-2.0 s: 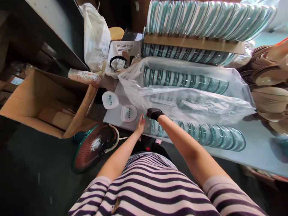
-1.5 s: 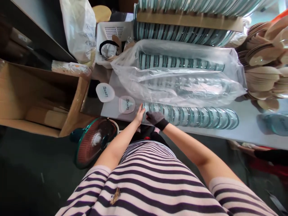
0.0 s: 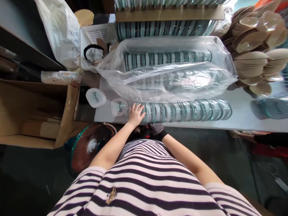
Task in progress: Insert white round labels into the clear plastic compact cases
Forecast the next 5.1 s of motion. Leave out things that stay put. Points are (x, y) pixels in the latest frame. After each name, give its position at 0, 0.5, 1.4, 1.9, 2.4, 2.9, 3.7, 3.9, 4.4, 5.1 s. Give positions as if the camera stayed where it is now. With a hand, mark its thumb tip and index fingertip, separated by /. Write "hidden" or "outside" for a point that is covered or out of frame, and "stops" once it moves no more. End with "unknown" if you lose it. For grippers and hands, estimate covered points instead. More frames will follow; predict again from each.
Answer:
left hand: (145, 113)/(145, 106) (155, 117)/(155, 107) (163, 119)/(165, 107) (162, 118)/(162, 108) (163, 118)/(163, 107) (170, 118)/(170, 106) (172, 118)/(173, 107) (178, 120)/(180, 107) (183, 120)/(182, 108) (182, 118)/(182, 107)
right hand: (149, 126)/(149, 126) (154, 104)/(154, 103) (167, 104)/(167, 104) (166, 102)/(165, 103) (167, 123)/(166, 122) (178, 107)/(177, 107) (173, 127)/(172, 126) (187, 107)/(186, 108) (185, 104)/(183, 102) (186, 110)/(183, 109)

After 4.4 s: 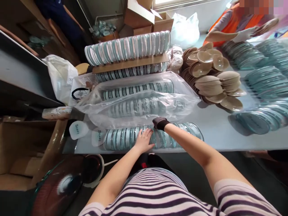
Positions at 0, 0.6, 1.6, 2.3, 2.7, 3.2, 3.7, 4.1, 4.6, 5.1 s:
left hand: (154, 143)/(153, 131) (153, 142)/(152, 130) (164, 142)/(161, 129) (164, 142)/(162, 129) (173, 142)/(170, 129) (172, 142)/(169, 129) (181, 143)/(177, 128) (181, 141)/(177, 128) (180, 142)/(178, 129) (190, 142)/(187, 129)
right hand: (155, 126)/(154, 125) (156, 133)/(155, 132) unknown

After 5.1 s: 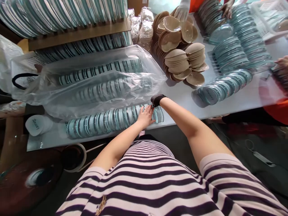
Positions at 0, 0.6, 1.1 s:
left hand: (155, 119)/(153, 108) (155, 119)/(154, 107) (102, 127)/(97, 119)
right hand: (154, 106)/(153, 104) (160, 126)/(161, 126) (129, 131)/(127, 131)

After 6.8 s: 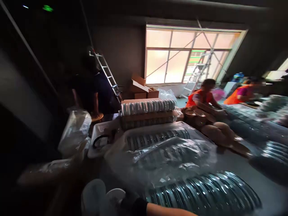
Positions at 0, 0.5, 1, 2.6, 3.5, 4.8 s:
stack of white round labels: hidden (177, 196) (233, 201) (211, 170) (228, 166) (232, 168)

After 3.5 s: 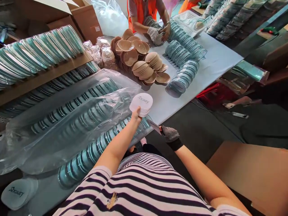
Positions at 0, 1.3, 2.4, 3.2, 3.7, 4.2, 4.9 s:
stack of white round labels: (141, 104) (141, 106) (133, 114) (130, 109) (131, 110) (128, 113) (121, 115)
white round label: hidden (147, 102) (154, 111) (143, 126) hidden hidden hidden
white round label: hidden hidden hidden hidden hidden (133, 107) (140, 136)
left hand: (141, 105)/(139, 102) (141, 109)/(138, 107) (132, 116)/(129, 113) (129, 112)/(126, 109) (130, 112)/(127, 109) (130, 114)/(127, 111) (121, 116)/(118, 113)
right hand: (159, 128)/(158, 127) (153, 105)/(155, 99) (160, 118)/(160, 118) (146, 128)/(147, 127) (142, 129)/(141, 130) (141, 110)/(143, 103) (145, 142)/(145, 142)

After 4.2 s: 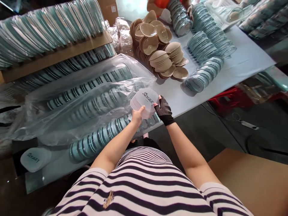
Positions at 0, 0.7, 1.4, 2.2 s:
stack of white round labels: (142, 104) (134, 105) stops
white round label: (148, 99) (150, 128) (145, 122) hidden
left hand: (144, 105)/(142, 102) (134, 106)/(130, 103) (135, 107)/(132, 104) (135, 108)/(133, 105)
right hand: (156, 104)/(159, 96) (154, 135)/(155, 135) (149, 123)/(150, 123) (146, 119)/(144, 119)

